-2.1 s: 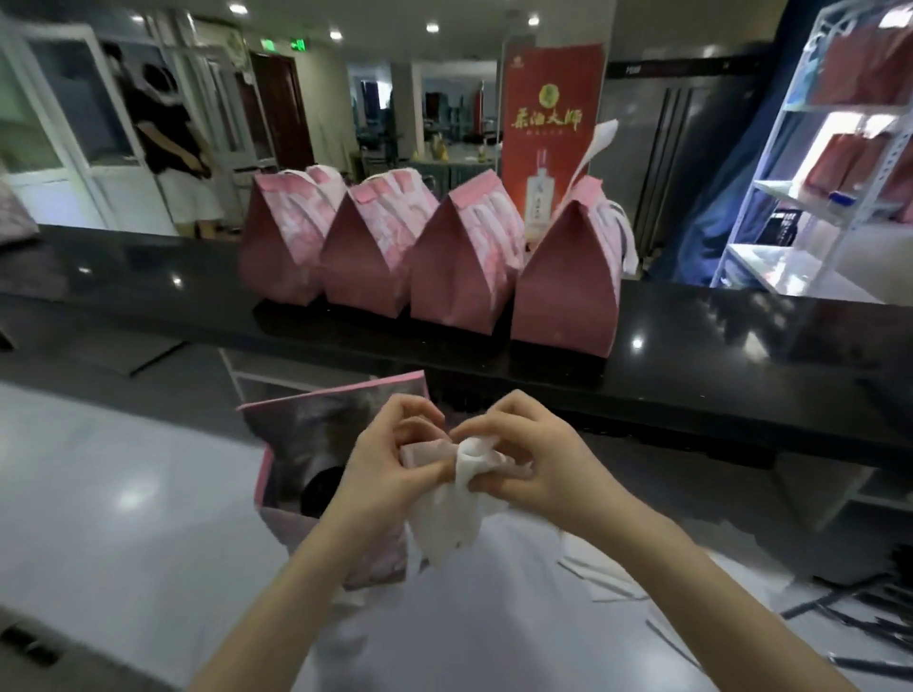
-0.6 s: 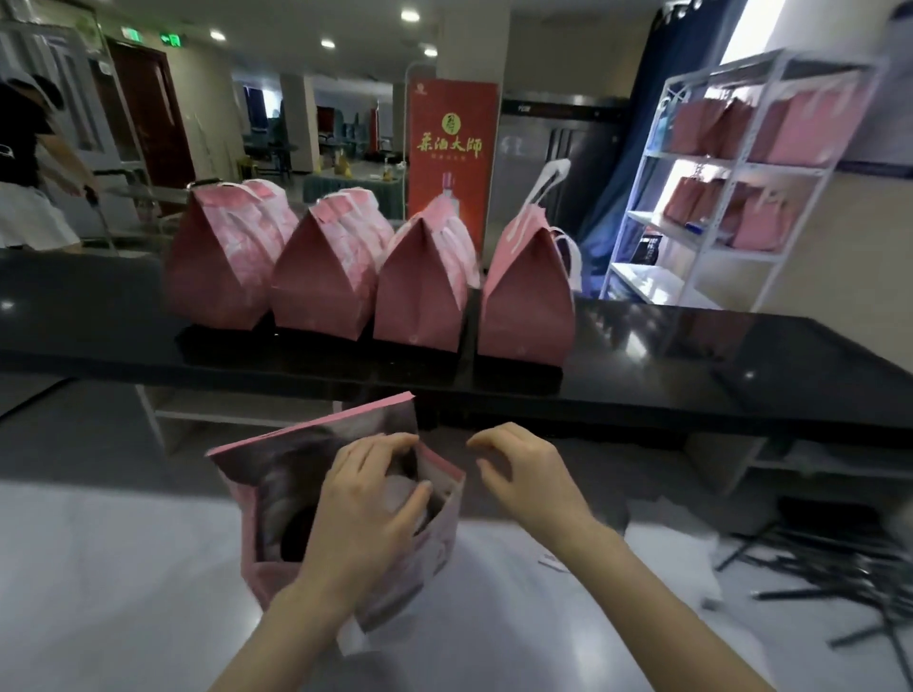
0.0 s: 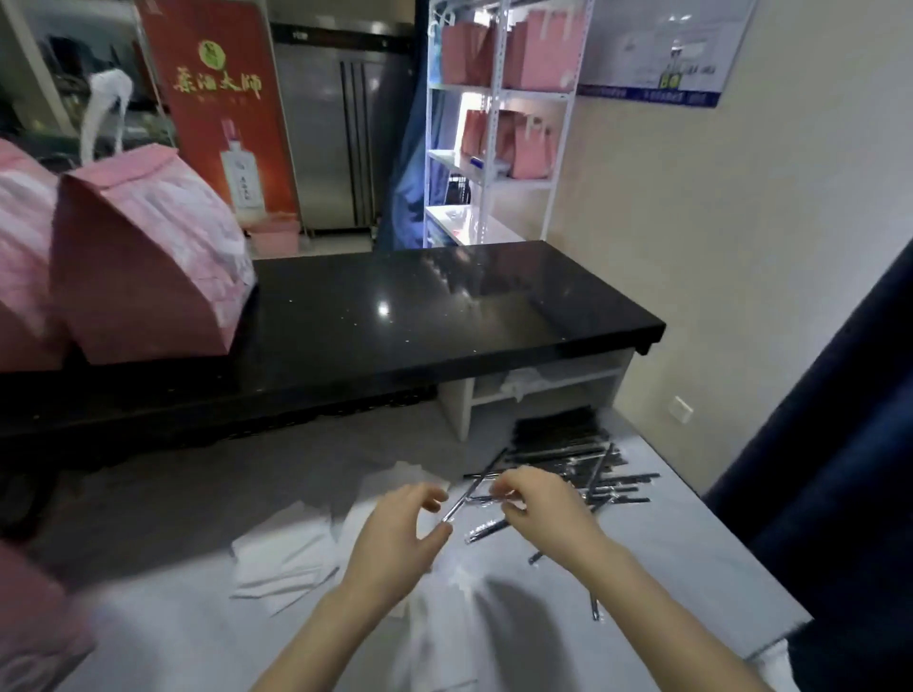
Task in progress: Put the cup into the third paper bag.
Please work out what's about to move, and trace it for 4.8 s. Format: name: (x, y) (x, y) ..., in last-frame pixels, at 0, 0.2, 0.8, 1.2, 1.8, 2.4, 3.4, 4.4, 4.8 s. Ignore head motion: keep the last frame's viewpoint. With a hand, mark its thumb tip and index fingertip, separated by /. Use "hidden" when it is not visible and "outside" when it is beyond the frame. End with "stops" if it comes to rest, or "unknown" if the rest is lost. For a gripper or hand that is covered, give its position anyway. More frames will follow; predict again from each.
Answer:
pink cat-print bag: (36, 631) (36, 631) (36, 631) (36, 631) (36, 631) (15, 631) (51, 588) (48, 569) (81, 562)
wrapped black straws: (571, 571) (571, 571) (554, 557) (521, 549) (229, 545) outside hidden hidden hidden
left hand: (448, 527)/(448, 502) (514, 541)/(507, 513) (568, 570)/(547, 553) (510, 539)/(510, 537) (221, 552)/(196, 559) outside outside outside outside
right hand: (509, 501)/(488, 487) (588, 524)/(553, 499) (573, 572)/(570, 562) (538, 539)/(525, 528) (254, 546)/(234, 540) outside outside outside outside

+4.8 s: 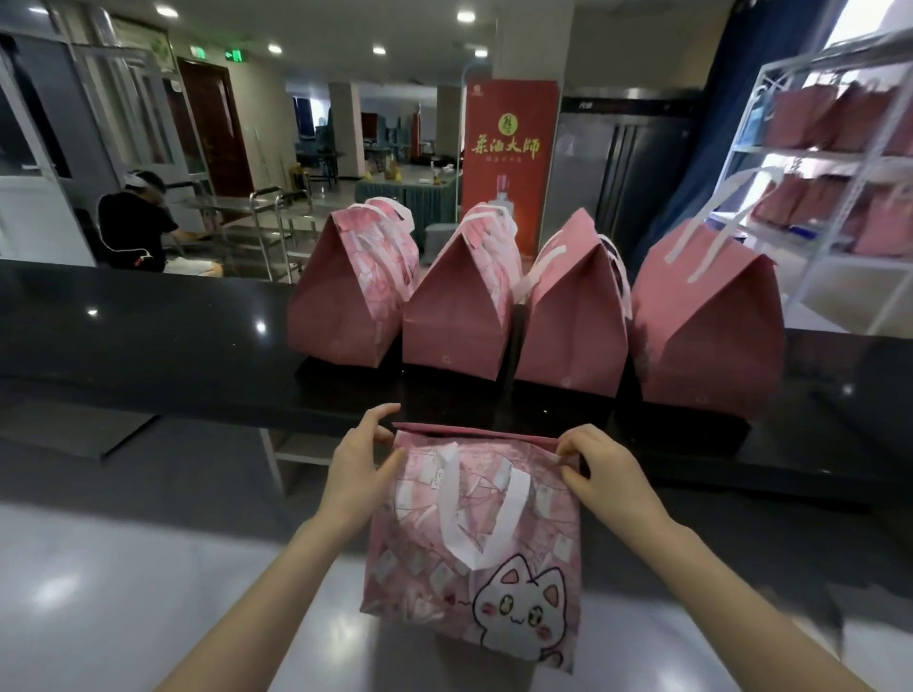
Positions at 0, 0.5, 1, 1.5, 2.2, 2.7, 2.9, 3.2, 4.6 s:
pink cat-print bag: (475, 542) (475, 535) (476, 545) (483, 573) (503, 593) (499, 600) (497, 603) (502, 604) (348, 625)
left hand: (404, 450)/(399, 405) (402, 447)/(413, 422) (395, 457)/(405, 464) (417, 484)/(424, 463) (473, 510)/(469, 510) (495, 530)/(495, 524) (490, 528)/(489, 525) (414, 541)/(410, 525) outside/(263, 683)
right hand: (565, 472)/(559, 466) (569, 465)/(560, 461) (570, 477)/(563, 473) (566, 498)/(566, 484) (541, 508)/(531, 495) (501, 520)/(495, 507) (504, 513)/(497, 513) (558, 518)/(548, 504) outside/(400, 605)

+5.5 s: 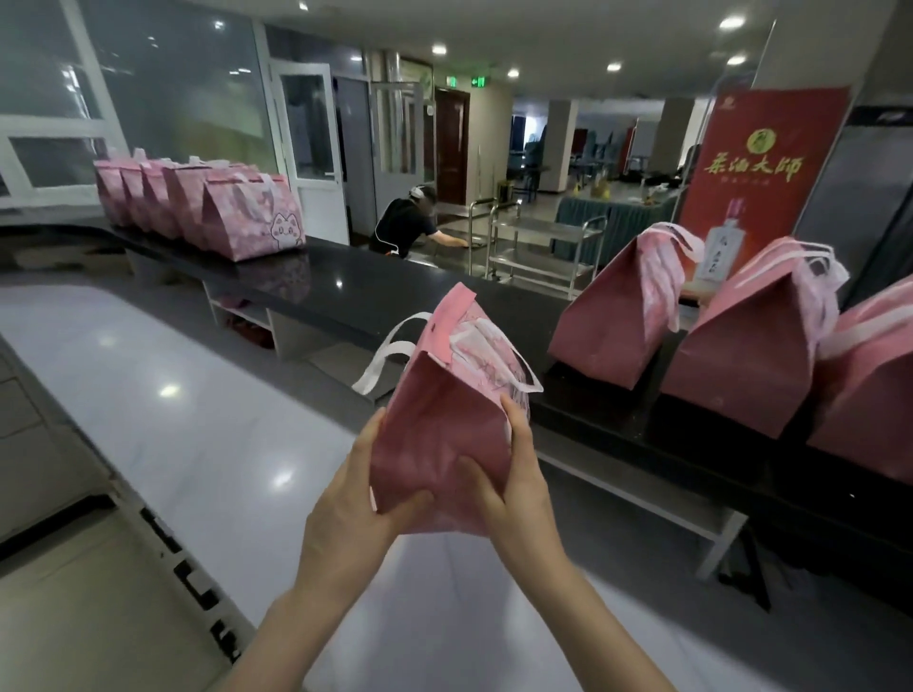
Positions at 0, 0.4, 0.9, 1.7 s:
pink cat-print bag: (449, 417) (453, 335) (470, 301) (510, 275)
left hand: (434, 501)/(380, 413) (442, 409)/(392, 329) (448, 342)/(423, 286) (483, 311)/(470, 262)
right hand: (460, 462)/(502, 391) (462, 384)/(505, 316) (475, 351)/(511, 293) (516, 314)/(555, 279)

